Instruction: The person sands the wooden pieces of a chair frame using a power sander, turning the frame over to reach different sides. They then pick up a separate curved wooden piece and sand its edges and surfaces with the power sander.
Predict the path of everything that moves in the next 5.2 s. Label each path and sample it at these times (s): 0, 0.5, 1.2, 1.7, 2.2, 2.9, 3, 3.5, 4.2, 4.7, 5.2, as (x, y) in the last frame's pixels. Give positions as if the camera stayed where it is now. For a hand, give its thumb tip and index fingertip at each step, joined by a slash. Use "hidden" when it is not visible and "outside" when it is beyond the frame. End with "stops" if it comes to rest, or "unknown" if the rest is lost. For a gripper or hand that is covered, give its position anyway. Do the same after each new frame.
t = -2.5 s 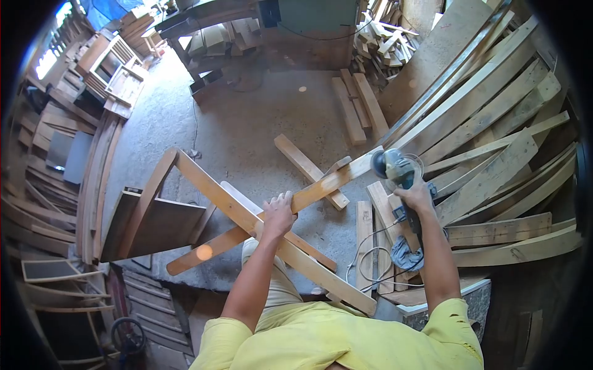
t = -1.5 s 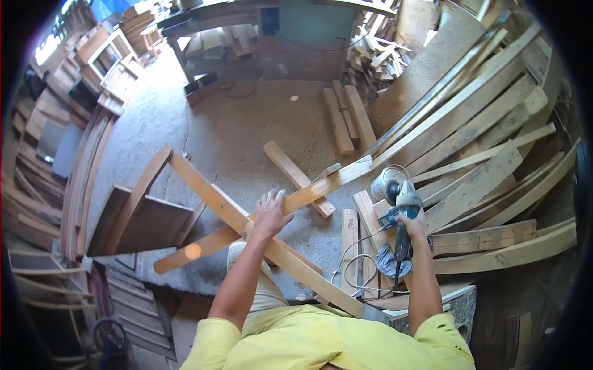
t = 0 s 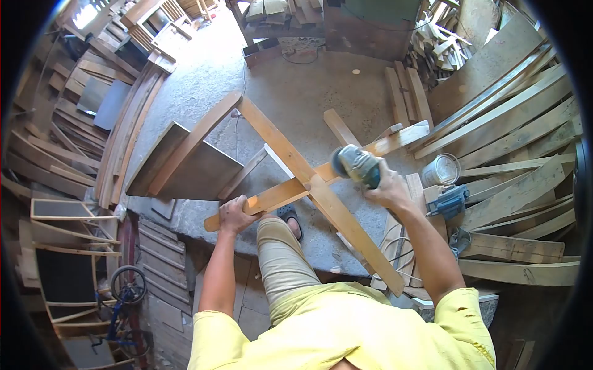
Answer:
power sander (angle grinder): (362, 167) (354, 163) (390, 156) (351, 176) (354, 173) (344, 167) (347, 169) (381, 158) (350, 163) (391, 165) (358, 179)
right hand: (368, 191)/(378, 164) (359, 189)/(369, 163) (392, 178)/(405, 159) (360, 201)/(368, 176) (361, 200)/(372, 174) (352, 191)/(362, 170) (355, 194)/(364, 170) (385, 181)/(397, 164) (357, 190)/(368, 165) (394, 189)/(408, 168) (367, 206)/(376, 178)

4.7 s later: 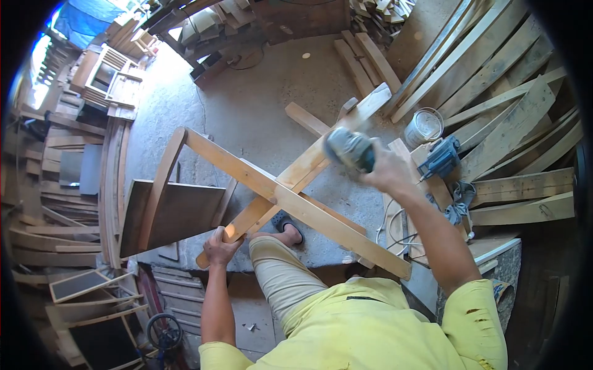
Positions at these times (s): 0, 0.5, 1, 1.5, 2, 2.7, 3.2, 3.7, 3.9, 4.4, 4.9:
power sander (angle grinder): (353, 151) (320, 180) (377, 136) (318, 175) (379, 133) (360, 136) (367, 139) (326, 175) (361, 147) (469, 206) (444, 295)
wooden chair frame: (275, 192) (274, 193) (276, 192) (278, 194) (278, 193) (278, 192) (276, 193) (276, 194) (275, 193) (276, 192) (254, 213)
left hand: (244, 236)/(227, 235) (246, 237)/(226, 237) (245, 237)/(227, 236) (244, 236)/(227, 237) (244, 237)/(226, 236) (244, 237)/(225, 237) (245, 237)/(226, 237) (245, 238)/(227, 239) (245, 237)/(227, 237) (243, 238)/(225, 235) (211, 253)/(207, 246)
right hand: (364, 177)/(375, 148) (339, 205)/(340, 172) (382, 160)/(397, 136) (339, 196)/(341, 169) (386, 159)/(398, 136) (368, 162)/(379, 137) (378, 164)/(388, 141) (345, 198)/(350, 175) (373, 172)/(382, 146) (468, 214)/(468, 203) (434, 301)/(430, 291)

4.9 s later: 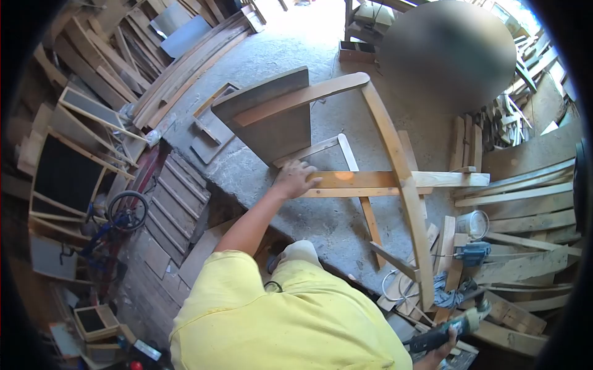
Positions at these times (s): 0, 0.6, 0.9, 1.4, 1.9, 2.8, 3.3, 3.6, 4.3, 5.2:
power sander (angle grinder): (456, 328) (358, 245) (358, 257) (331, 213) (327, 194) (314, 192) (344, 191) (342, 190) (388, 201) (338, 200)
wooden chair frame: (389, 179) (341, 178) (354, 182) (365, 172) (368, 169) (375, 173) (382, 172) (393, 174) (402, 176) (381, 173)
left hand: (320, 180)/(314, 172) (290, 183)/(295, 181) (292, 180)/(295, 180) (276, 170)/(291, 176) (263, 164)/(293, 176) (259, 164)/(292, 179) (260, 162)/(293, 178) (276, 169)/(293, 179) (280, 170)/(293, 178) (264, 166)/(292, 178)
right hand: (449, 328)/(445, 322) (341, 260)/(362, 244) (340, 274)/(366, 252) (315, 237)/(339, 217) (317, 216)/(339, 193) (310, 219)/(329, 196) (336, 216)/(361, 199) (334, 215)/(357, 196) (376, 221)/(400, 210) (325, 224)/(348, 205)

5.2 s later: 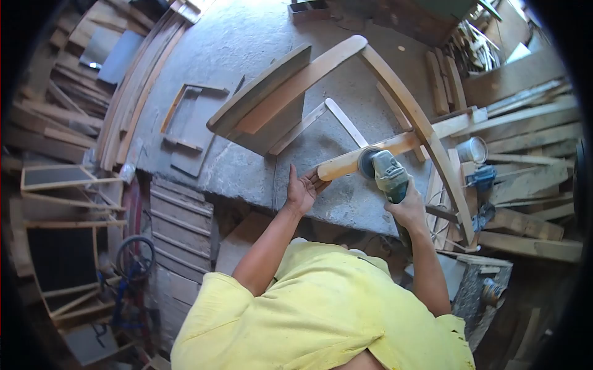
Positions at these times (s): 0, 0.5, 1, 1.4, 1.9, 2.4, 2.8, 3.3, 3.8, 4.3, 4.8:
power sander (angle grinder): (389, 177) (360, 187) (401, 175) (355, 190) (398, 177) (417, 178) (369, 179) (393, 169) (421, 156) (430, 166) (411, 169)
wooden chair frame: (415, 137) (410, 139) (416, 137) (413, 138) (417, 138) (421, 136) (423, 137) (424, 134) (432, 134) stops
left hand: (289, 163)/(323, 166) (285, 162)/(323, 164) (285, 162)/(324, 165) (283, 161)/(321, 165) (285, 161)/(324, 165) (289, 159)/(325, 166) (309, 161)/(325, 166) (311, 165)/(325, 167) (317, 168)/(325, 167) (316, 167)/(326, 167) (305, 164)/(324, 168)
right hand: (386, 205)/(399, 179) (368, 215)/(376, 183) (399, 200)/(413, 177) (366, 220)/(372, 186) (396, 203)/(412, 179) (412, 204)/(426, 183) (376, 208)/(386, 180) (397, 192)/(413, 170) (418, 181)/(433, 163) (424, 190)/(441, 172) (411, 195)/(426, 174)

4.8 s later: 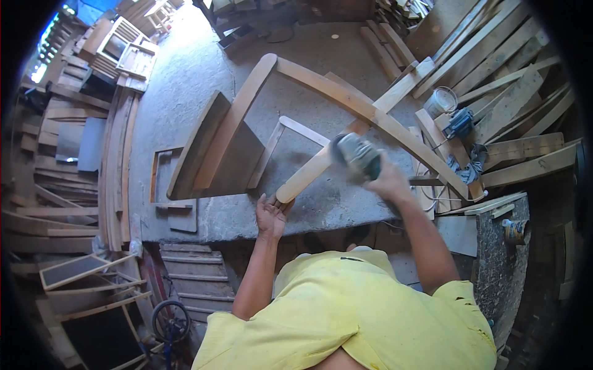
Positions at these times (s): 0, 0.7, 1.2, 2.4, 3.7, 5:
power sander (angle grinder): (359, 158) (345, 180) (373, 139) (359, 138) (406, 239) (326, 177)
wooden chair frame: (371, 114) (369, 115) (373, 112) (352, 97) (357, 103) (339, 113)
left hand: (263, 194)/(283, 190) (255, 195)/(283, 190) (256, 194)/(283, 190) (246, 146)/(254, 143) (255, 160)/(262, 159) (264, 155)/(262, 152)
right hand: (368, 184)/(377, 156) (361, 208)/(364, 177) (379, 165)/(389, 138) (363, 165)/(373, 138) (397, 249)/(407, 238) (324, 192)/(330, 176)

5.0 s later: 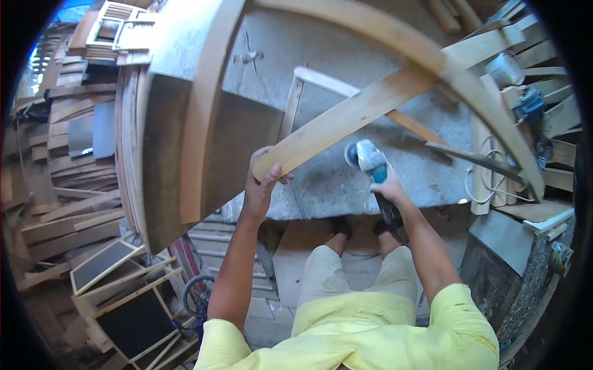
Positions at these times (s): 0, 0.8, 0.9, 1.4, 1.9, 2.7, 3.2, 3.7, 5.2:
power sander (angle grinder): (373, 165) hidden hidden hidden (366, 175) (388, 161) (364, 129) (419, 102) (413, 117)
wooden chair frame: (408, 83) (307, 150) (309, 148) (318, 146) (313, 147) (340, 128) (370, 90) (379, 71) (366, 77)
left hand: (277, 163)/(275, 150) (268, 169)/(272, 159) (266, 167)/(272, 160) (254, 162)/(272, 168) (257, 163)/(269, 165) (265, 166)/(269, 158) (265, 155)/(280, 156) (258, 160)/(273, 159) (257, 158)/(275, 156)
right hand: (371, 187)/(380, 161) (330, 167)/(331, 147) (330, 169)/(329, 150) (325, 165)/(328, 151) (350, 153)/(363, 139) (378, 140)/(392, 130) (368, 147)/(375, 132) (413, 105)/(424, 102) (411, 122)/(424, 109)

